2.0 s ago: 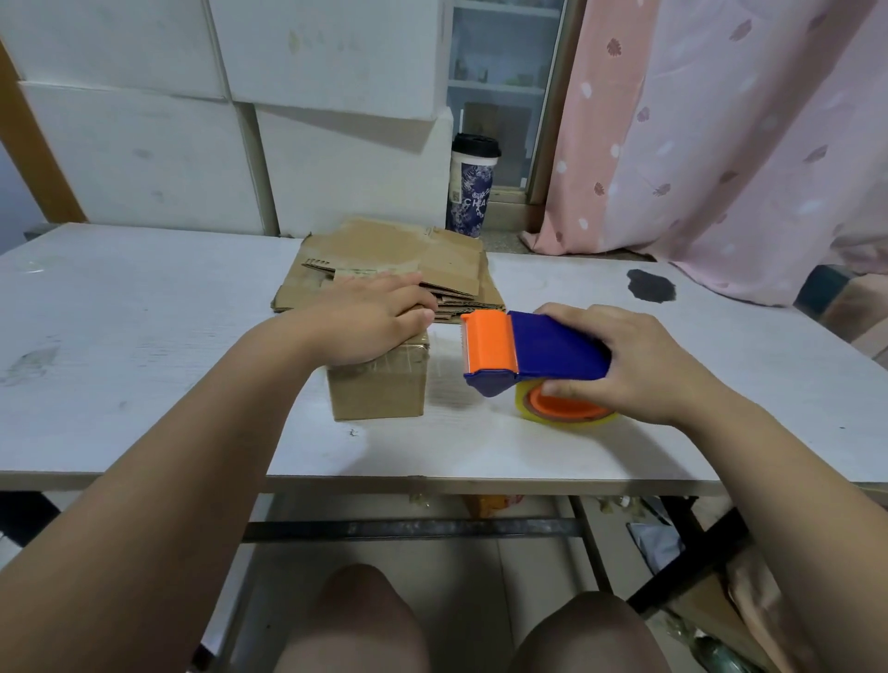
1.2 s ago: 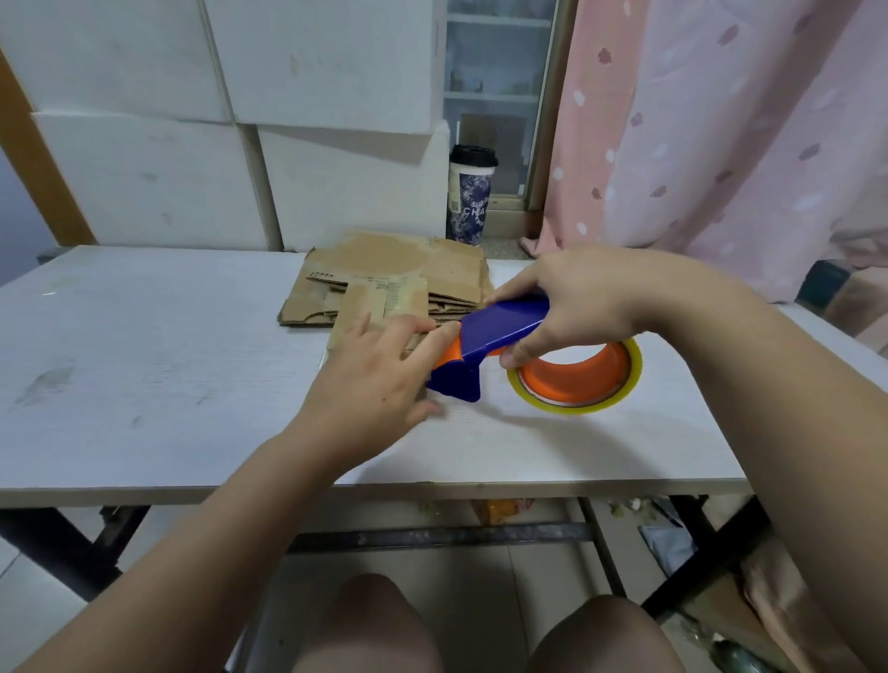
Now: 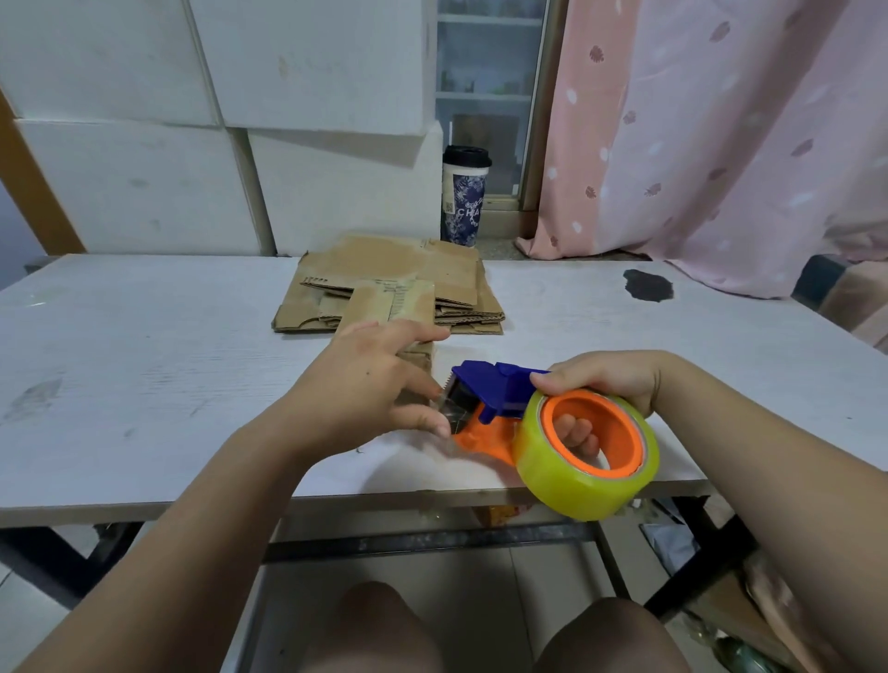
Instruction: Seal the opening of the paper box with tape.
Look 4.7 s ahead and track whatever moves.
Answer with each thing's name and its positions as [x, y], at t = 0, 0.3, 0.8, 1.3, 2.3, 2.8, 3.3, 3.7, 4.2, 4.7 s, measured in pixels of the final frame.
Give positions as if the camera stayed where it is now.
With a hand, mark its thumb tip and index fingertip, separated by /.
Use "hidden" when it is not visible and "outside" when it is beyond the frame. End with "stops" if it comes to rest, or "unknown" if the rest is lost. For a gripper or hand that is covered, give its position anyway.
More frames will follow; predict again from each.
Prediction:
blue and orange tape dispenser with yellow roll: [552, 430] [569, 411] [563, 371] [564, 373] [545, 375] [553, 379] [545, 369] [542, 352] stops
small brown cardboard box with printed flaps: [388, 340] [388, 337] [387, 334] [388, 336] [392, 351] [392, 351] [392, 334] [391, 336] [390, 337] [418, 348]
left hand: [457, 427]/[442, 408] [457, 396]/[457, 396] [452, 414]/[423, 422] [452, 405]/[448, 407] [407, 353]/[434, 303] [412, 352]/[432, 311] [470, 383]/[452, 286] [465, 359]/[448, 291] [472, 383]/[453, 290] [480, 376]/[446, 272]
right hand: [533, 394]/[554, 426] [558, 369]/[574, 415] [551, 329]/[549, 369] [546, 335]/[556, 362] [549, 336]/[522, 311] [531, 329]/[521, 324] [517, 443]/[508, 328] [516, 413]/[510, 373] [509, 399]/[508, 369] [508, 395]/[510, 367]

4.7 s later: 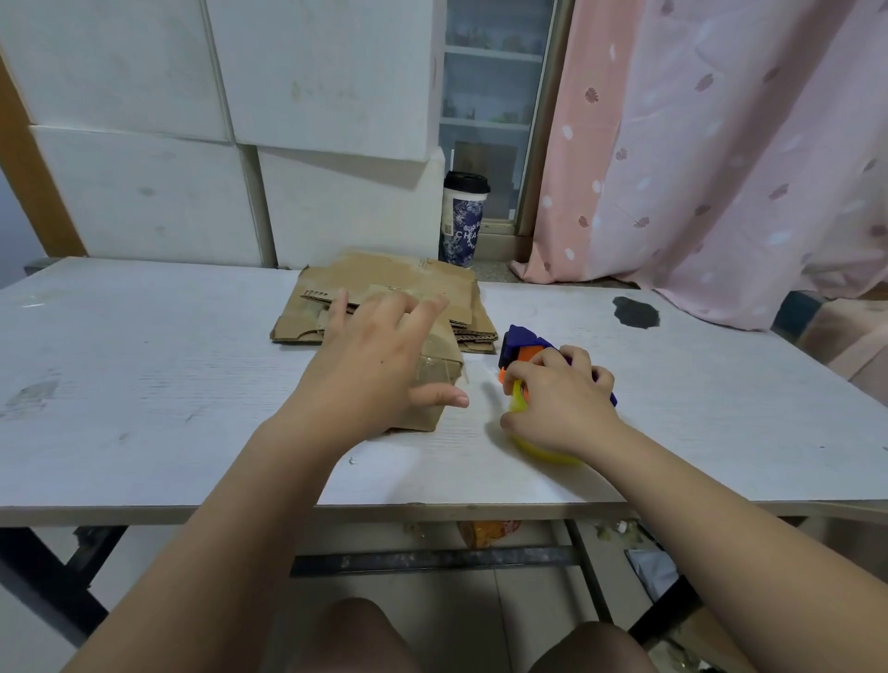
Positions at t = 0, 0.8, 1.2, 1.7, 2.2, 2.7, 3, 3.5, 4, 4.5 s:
blue and orange tape dispenser with yellow roll: [534, 372] [546, 386] [572, 400] [579, 397] [605, 408] [609, 414] [619, 391] [628, 364] [617, 353] [596, 332]
small brown cardboard box with printed flaps: [413, 364] [442, 360] stops
left hand: [474, 392]/[444, 292] [518, 407]/[528, 386] [570, 385]/[564, 361] [547, 373]/[557, 375] [558, 371]/[575, 379] [553, 343]/[566, 349] [577, 328]/[589, 332] [573, 292]/[601, 297] [517, 243]/[535, 246] [468, 200]/[488, 205]
right hand: [499, 413]/[502, 386] [512, 381]/[512, 363] [552, 383]/[535, 368] [558, 400]/[530, 358] [600, 426]/[571, 350] [608, 424]/[575, 424] [634, 360]/[565, 402] [661, 347]/[597, 347] [645, 336]/[594, 349] [630, 310]/[589, 325]

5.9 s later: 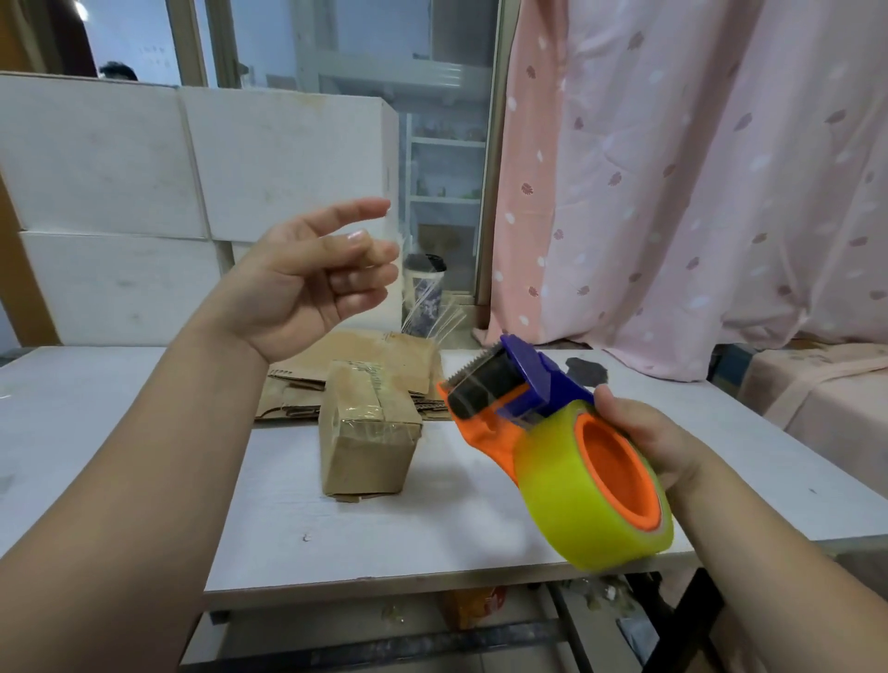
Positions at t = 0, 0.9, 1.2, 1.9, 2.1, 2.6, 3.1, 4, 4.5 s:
blue and orange tape dispenser with yellow roll: [566, 451] [467, 474] [475, 469] [504, 436] [496, 436] [483, 448] stops
small brown cardboard box with printed flaps: [368, 430] [368, 430] [368, 430] [368, 430] [368, 430] [353, 442] stops
left hand: [370, 246]/[389, 211] [485, 415]/[530, 407] [481, 341]/[503, 330] [366, 366]/[365, 388] [349, 382]/[355, 406] [336, 405]/[353, 419] [326, 406]/[351, 412] [319, 421]/[340, 408] [331, 452]/[343, 408]
right hand: [591, 390]/[548, 426] [491, 435]/[435, 385] [524, 422]/[455, 396] [505, 400]/[503, 406] [504, 389]/[499, 412] [521, 402]/[523, 412] [499, 407]/[511, 444] [439, 425]/[385, 411] [412, 431]/[383, 411]

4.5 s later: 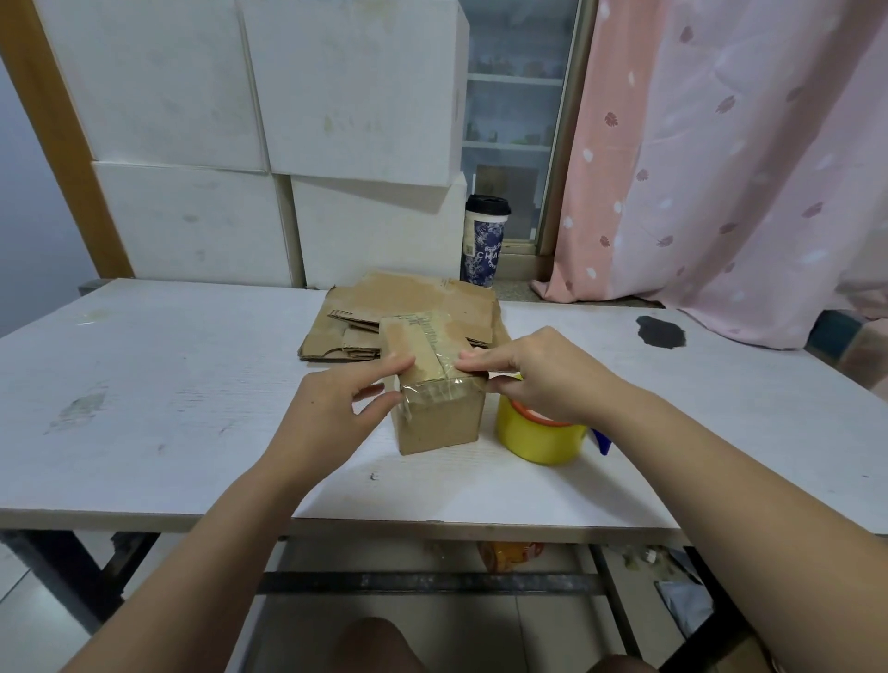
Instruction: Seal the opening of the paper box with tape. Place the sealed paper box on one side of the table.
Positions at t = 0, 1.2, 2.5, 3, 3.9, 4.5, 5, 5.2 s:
small brown cardboard box with printed flaps: [434, 386] [438, 384] [445, 382] [446, 383] [419, 381] [358, 392] [333, 427] [327, 421]
left hand: [401, 395]/[417, 349] [410, 395]/[418, 371] [437, 388]/[442, 364] [428, 391]/[441, 366] [422, 299]/[434, 301] [265, 336]/[260, 348] [237, 358]/[247, 375] [226, 356]/[269, 375]
right hand: [482, 380]/[453, 357] [471, 395]/[461, 364] [472, 392]/[462, 368] [461, 388]/[465, 372] [457, 415]/[474, 376] [386, 409]/[473, 330] [347, 443]/[402, 338] [375, 397]/[409, 357]

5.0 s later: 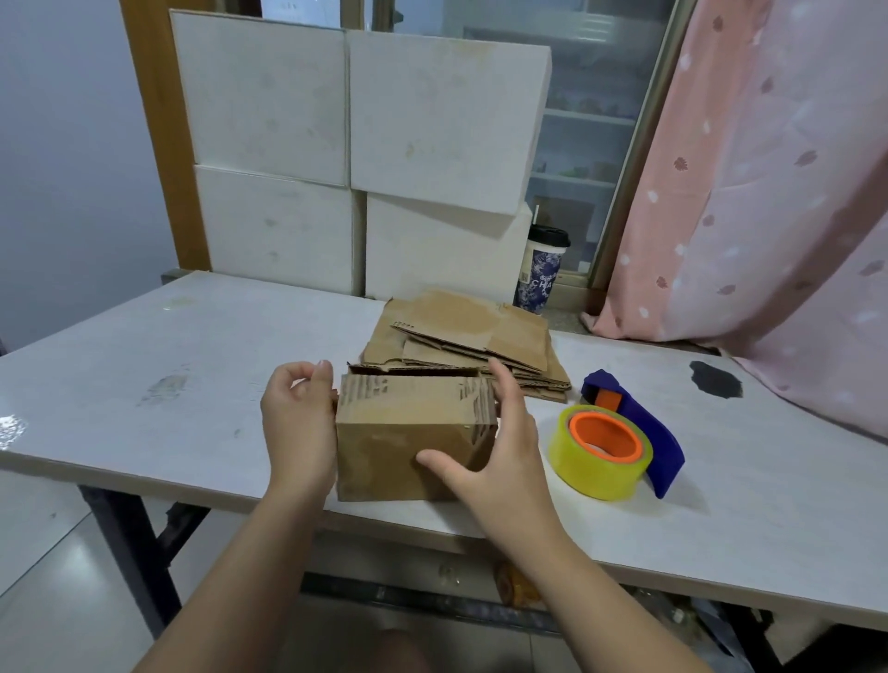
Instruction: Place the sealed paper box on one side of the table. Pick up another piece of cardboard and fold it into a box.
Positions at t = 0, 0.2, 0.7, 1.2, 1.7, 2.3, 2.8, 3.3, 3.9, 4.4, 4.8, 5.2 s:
small brown cardboard box with printed flaps: [415, 433] [412, 427] [427, 428] [435, 417] [428, 404] [303, 333] [253, 320] [271, 292] [311, 277] stops
plain brown folding cardboard box: [472, 327] [472, 327] [472, 327] [472, 327] [472, 327] [472, 327] [472, 327] [472, 327] [472, 327] [463, 329] [462, 332] [463, 308]
left hand: [321, 358]/[328, 374] [316, 354]/[352, 377] [347, 360]/[384, 372] [430, 382]/[429, 418] [354, 364]/[344, 331] [262, 350]/[257, 328] [208, 344]/[200, 322] [277, 320]/[223, 296] [293, 307]/[238, 278] [364, 315]/[370, 312] [407, 309]/[385, 313] [385, 311]/[367, 299]
right hand: [418, 450]/[480, 356] [448, 410]/[483, 376] [457, 453]/[450, 413] [475, 449]/[473, 382] [454, 435]/[514, 349] [332, 373]/[354, 349] [308, 370]/[315, 335] [277, 359]/[297, 325] [288, 354]/[298, 335] [391, 327]/[386, 314] [503, 357]/[511, 356] [527, 332]/[538, 316]

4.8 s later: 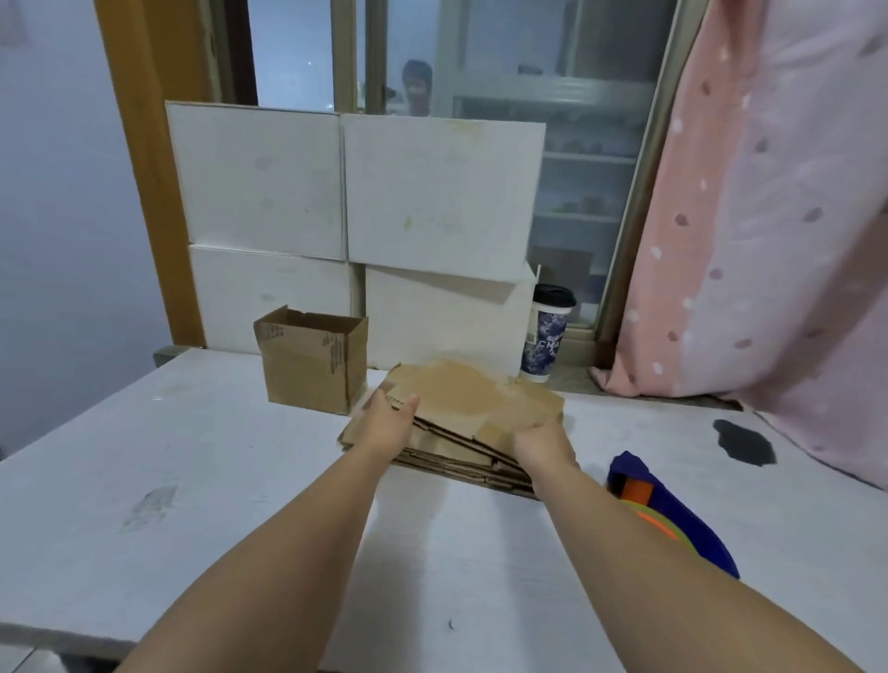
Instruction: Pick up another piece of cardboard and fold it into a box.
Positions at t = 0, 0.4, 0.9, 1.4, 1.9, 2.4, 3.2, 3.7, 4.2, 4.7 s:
plain brown folding cardboard box: [472, 405] [472, 381] [438, 377] [445, 486] [476, 499] [468, 498] [466, 514] [470, 466] [453, 477] [451, 498]
left hand: [413, 392]/[390, 393] [390, 396]/[371, 381] [358, 403]/[350, 402] [376, 492]/[356, 412] [442, 502]/[436, 441] [396, 443]/[414, 428] [398, 445]/[444, 436] [347, 423]/[357, 411] [400, 489]/[367, 464] [361, 520]/[369, 480]
right hand: [519, 439]/[527, 434] [545, 413]/[554, 393] [506, 377]/[533, 358] [498, 539]/[547, 427] [523, 498]/[547, 421] [557, 442]/[532, 439] [525, 442]/[506, 431] [443, 529]/[429, 508] [467, 591]/[445, 505] [464, 531]/[547, 441]

